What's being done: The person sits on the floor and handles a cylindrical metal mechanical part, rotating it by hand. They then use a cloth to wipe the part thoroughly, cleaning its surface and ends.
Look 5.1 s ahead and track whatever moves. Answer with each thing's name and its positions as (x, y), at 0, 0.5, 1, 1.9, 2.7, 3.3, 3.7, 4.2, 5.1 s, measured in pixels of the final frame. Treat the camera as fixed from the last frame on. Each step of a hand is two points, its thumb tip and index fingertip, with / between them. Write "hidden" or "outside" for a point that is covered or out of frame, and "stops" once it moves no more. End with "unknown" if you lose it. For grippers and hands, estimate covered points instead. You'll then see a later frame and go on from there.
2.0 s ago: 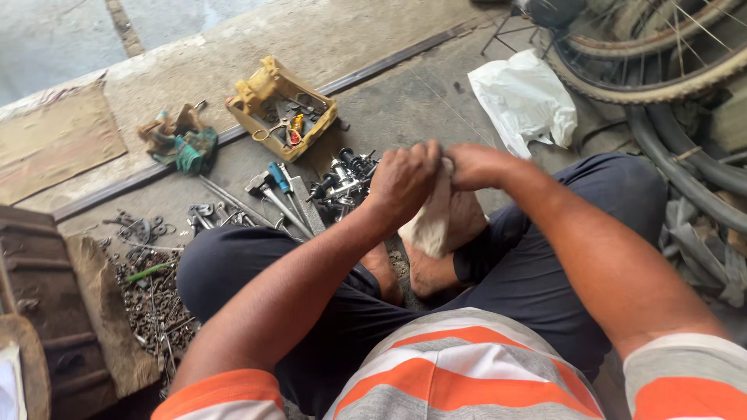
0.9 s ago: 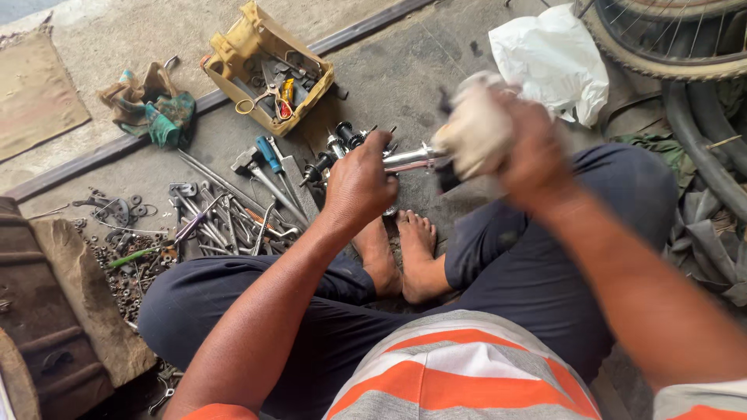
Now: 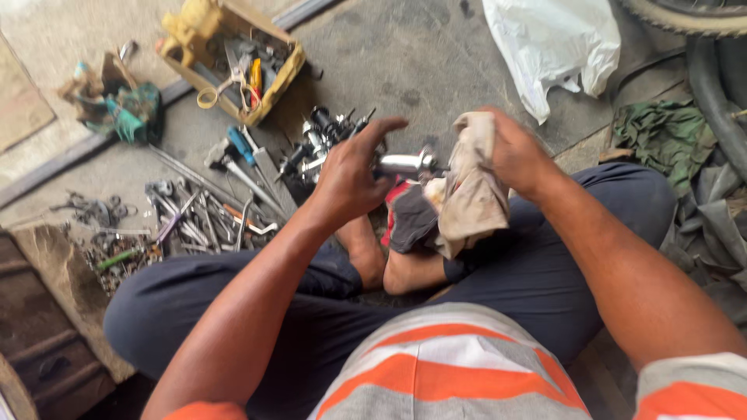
chrome bicycle wheel hub: (402, 163) (386, 179) hidden hidden hidden hidden (384, 141) (400, 153) hidden
off-white rag with red and dark trim: (467, 192) (416, 136) (399, 170) (409, 141) (407, 163) (401, 166) (443, 161) (424, 175) (405, 202)
left hand: (386, 178)/(398, 123) (392, 194)/(386, 173) (397, 195)/(389, 163) (392, 195)/(391, 181) (395, 202)/(392, 191) (384, 196)/(386, 182) (381, 161)/(366, 143) (407, 183)/(396, 158) (386, 182)/(388, 170)
right hand: (474, 131)/(455, 127) (395, 189)/(408, 142) (417, 176)/(411, 153) (409, 196)/(412, 177) (414, 215)/(414, 208) (411, 202)/(410, 195) (454, 137)/(441, 131) (425, 142)/(417, 138) (405, 206)/(398, 196)

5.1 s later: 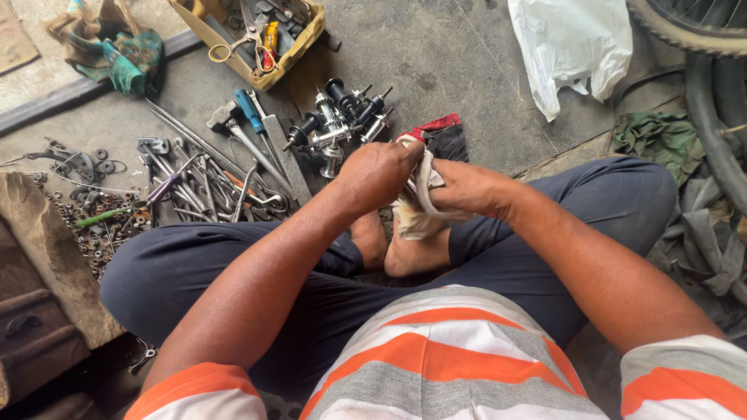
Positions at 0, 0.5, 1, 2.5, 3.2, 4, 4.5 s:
chrome bicycle wheel hub: hidden hidden (425, 199) hidden hidden hidden (418, 170)
off-white rag with red and dark trim: (421, 192) (429, 200) (437, 216) (429, 207) (420, 193) (432, 205) (434, 192)
left hand: (404, 170)/(409, 159) (396, 185)/(405, 169) (419, 179)/(422, 172) (411, 184)/(413, 171) (400, 194)/(402, 173) (410, 176)/(417, 164) (410, 184)/(427, 156)
right hand: (423, 197)/(414, 186) (425, 190)/(411, 187) (440, 203)/(422, 194) (419, 196)/(425, 192) (421, 193)/(423, 187) (438, 165)/(423, 166) (438, 192)/(435, 174)

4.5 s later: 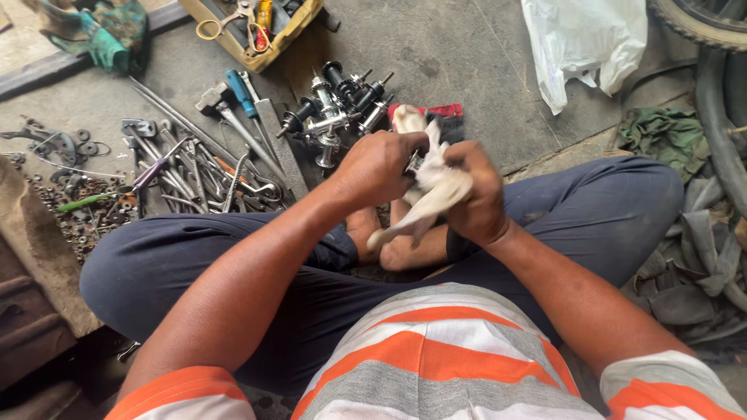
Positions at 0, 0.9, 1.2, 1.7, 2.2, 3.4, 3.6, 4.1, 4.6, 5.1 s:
chrome bicycle wheel hub: (414, 163) hidden hidden hidden hidden (398, 166) (418, 166) (399, 159) (407, 168) (402, 170)
off-white rag with red and dark trim: (432, 187) (449, 198) (441, 152) (430, 173) (416, 164) (420, 166) (445, 166) (424, 148) (426, 190) (410, 218)
left hand: (406, 178)/(424, 148) (423, 183)/(425, 167) (414, 199)/(403, 185) (418, 202)/(415, 194) (409, 205)/(399, 193) (398, 177)/(408, 147) (399, 171)/(405, 145) (402, 178)/(413, 143) (402, 185)/(413, 161) (409, 194)/(414, 160)
right hand: (436, 187)/(432, 168) (466, 150)/(457, 155) (445, 201)/(452, 165) (426, 228)/(421, 216) (433, 200)/(427, 179) (425, 205)/(426, 180) (443, 174)/(443, 154) (427, 216)/(429, 191) (429, 225)/(431, 197) (438, 210)/(429, 192)

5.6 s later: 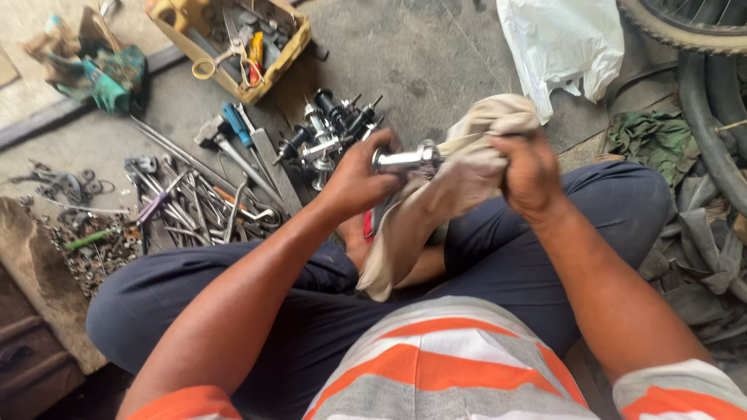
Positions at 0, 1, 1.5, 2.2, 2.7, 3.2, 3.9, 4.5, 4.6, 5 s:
chrome bicycle wheel hub: (405, 160) (397, 149) (391, 162) (399, 172) (398, 156) (394, 160) (415, 184) (408, 124) (430, 136) (418, 178)
off-white rag with red and dark trim: (449, 181) (428, 178) (423, 152) (425, 180) (444, 176) (436, 143) (430, 225) (437, 134) (444, 121) (432, 162)
left hand: (407, 176)/(398, 157) (397, 169)/(384, 147) (388, 183)/(386, 158) (387, 178)/(393, 157) (383, 157)/(387, 141) (384, 172)/(384, 146) (396, 170)/(400, 157) (416, 165)/(399, 133) (425, 193)/(415, 152) (400, 181)/(413, 122)
right hand: (503, 140)/(494, 119) (426, 177)/(440, 157) (451, 193)/(448, 162) (442, 182)/(447, 181) (492, 151)/(479, 146) (429, 187)/(440, 173) (445, 181)/(424, 189) (461, 141)/(445, 121) (445, 129)/(435, 111) (455, 136)/(434, 126)

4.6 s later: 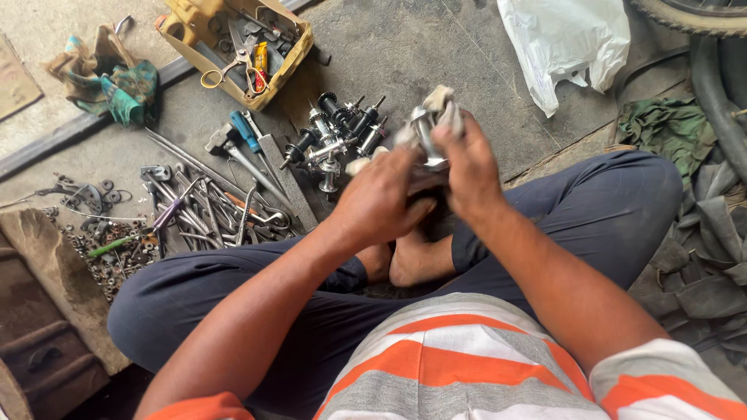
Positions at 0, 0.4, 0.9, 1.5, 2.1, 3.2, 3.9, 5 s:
chrome bicycle wheel hub: (427, 138) (417, 180) (403, 150) (373, 106) (356, 101) (396, 162) (374, 143) (372, 135)
off-white rag with red and dark trim: (441, 123) (431, 163) (434, 164) (396, 166) (428, 210) (453, 189) (497, 156) (468, 163)
left hand: (425, 194)/(414, 154) (400, 183)/(411, 125) (417, 178)/(409, 157) (394, 135)/(382, 117) (362, 117)/(345, 102) (377, 158)/(380, 148) (365, 155)/(363, 137) (381, 152)/(370, 147)
right hand: (442, 130)/(432, 113) (453, 137)/(432, 127) (475, 139)/(450, 129) (432, 157)/(431, 120) (424, 156)/(422, 146) (422, 198)/(424, 174) (447, 170)/(450, 143) (443, 165)/(446, 133)

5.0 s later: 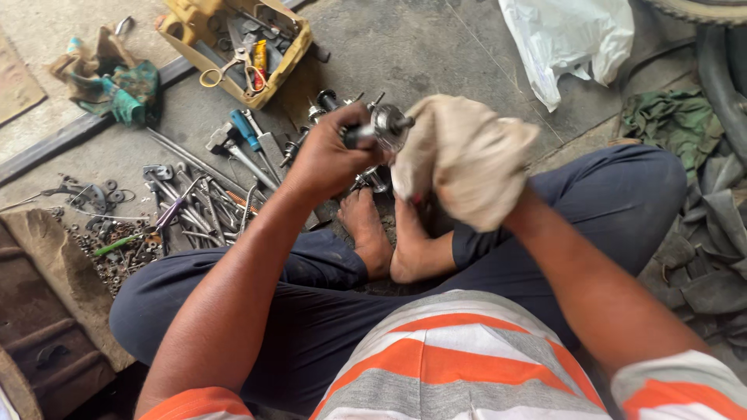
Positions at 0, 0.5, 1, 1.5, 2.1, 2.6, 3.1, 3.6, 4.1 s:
chrome bicycle wheel hub: (370, 132) (383, 146) (383, 140) (387, 135) (383, 156) (393, 158) (381, 140) (377, 149) (387, 159)
off-white rag with red and dark trim: (467, 157) (456, 153) (449, 159) (442, 181) (450, 172) (445, 184) (476, 175) (464, 163) (430, 143)
left hand: (379, 149)/(368, 144) (395, 174)/(399, 142) (389, 159)/(381, 149) (366, 134)/(363, 125) (369, 168)/(371, 145) (376, 156)/(375, 145) (363, 137)/(360, 130) (365, 128)/(355, 132) (368, 126)/(361, 135)
right hand: (441, 160)/(444, 128) (424, 163)/(432, 128) (423, 176)/(441, 133) (439, 163)/(447, 133) (418, 183)/(416, 151) (427, 185)/(424, 158) (464, 148)/(458, 129) (489, 163)/(484, 144) (423, 161)/(418, 157)

